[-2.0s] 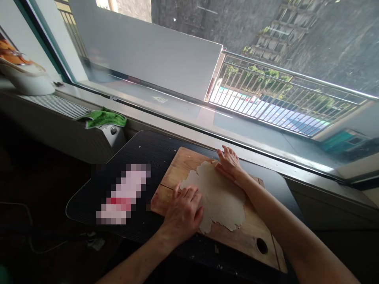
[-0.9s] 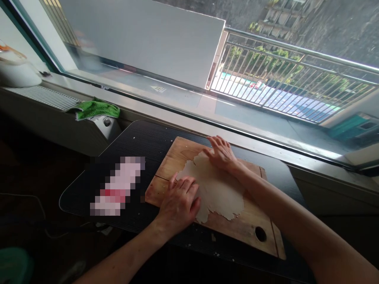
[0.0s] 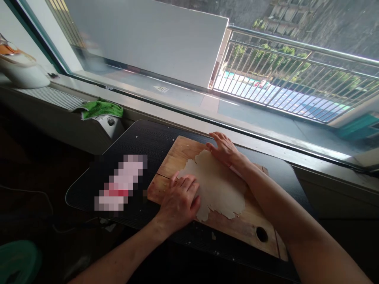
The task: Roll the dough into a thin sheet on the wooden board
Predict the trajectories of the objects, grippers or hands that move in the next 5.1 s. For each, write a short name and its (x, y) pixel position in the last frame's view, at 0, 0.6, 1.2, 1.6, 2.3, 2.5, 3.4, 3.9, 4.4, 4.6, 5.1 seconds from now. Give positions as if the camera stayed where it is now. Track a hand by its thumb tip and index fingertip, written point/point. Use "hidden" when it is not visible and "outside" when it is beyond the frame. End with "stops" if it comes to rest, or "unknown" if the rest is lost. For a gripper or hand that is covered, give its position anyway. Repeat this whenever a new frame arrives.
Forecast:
pale dough sheet: (214, 185) (212, 188) (209, 188) (209, 187) (207, 186) (210, 188) (210, 185) (208, 186) (209, 183) stops
wooden rolling pin: (236, 168) (245, 175) (243, 176) (236, 159) (232, 166) (233, 174) (230, 160) (221, 159) (232, 166) (239, 167) (235, 167)
right hand: (206, 144)/(208, 136) (211, 155)/(211, 161) (204, 154)/(205, 151) (199, 143)/(200, 144) (202, 163)/(203, 157) (209, 150)/(208, 148) (205, 134)/(205, 136) (201, 137)/(200, 139) (230, 156)/(227, 165) (227, 154)/(225, 161) (220, 144)/(219, 148)

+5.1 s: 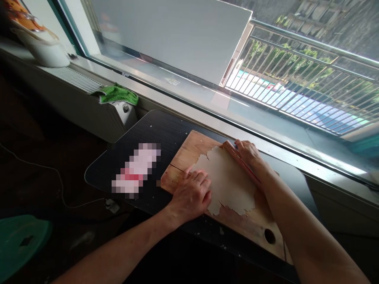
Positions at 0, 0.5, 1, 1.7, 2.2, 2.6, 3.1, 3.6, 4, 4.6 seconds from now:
wooden rolling pin: (246, 168) (247, 169) (257, 168) (270, 171) (270, 172) (267, 169) (264, 170) (262, 169) (260, 168) (258, 171)
right hand: (234, 142)/(231, 147) (230, 140)/(227, 147) (232, 143)/(236, 147) (238, 140)/(235, 147) (233, 148)/(233, 145) (229, 146)/(230, 142) (226, 142)/(228, 139) unknown

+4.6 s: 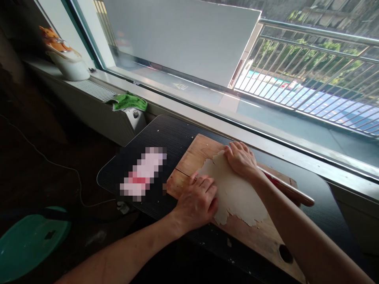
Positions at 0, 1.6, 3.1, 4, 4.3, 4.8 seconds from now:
pale dough sheet: (233, 190) (233, 186) (215, 173) (223, 194) (222, 192) (218, 182)
wooden rolling pin: (269, 177) (287, 182) (286, 184) (274, 193) (272, 192) (258, 187)
left hand: (217, 196)/(218, 192) (210, 174)/(210, 173) (242, 197)/(239, 200) (212, 172)/(206, 161) (211, 167)/(208, 161) (208, 144)/(203, 133)
right hand: (227, 143)/(227, 143) (276, 176)/(280, 181) (277, 184)/(279, 177) (271, 198)/(268, 193) (269, 197)/(268, 194) (257, 192)/(254, 187)

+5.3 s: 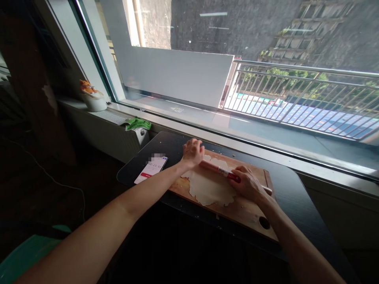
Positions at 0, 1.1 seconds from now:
left hand: (203, 148)/(203, 146) (224, 157)/(220, 150)
right hand: (231, 178)/(230, 177) (235, 160)/(237, 156)

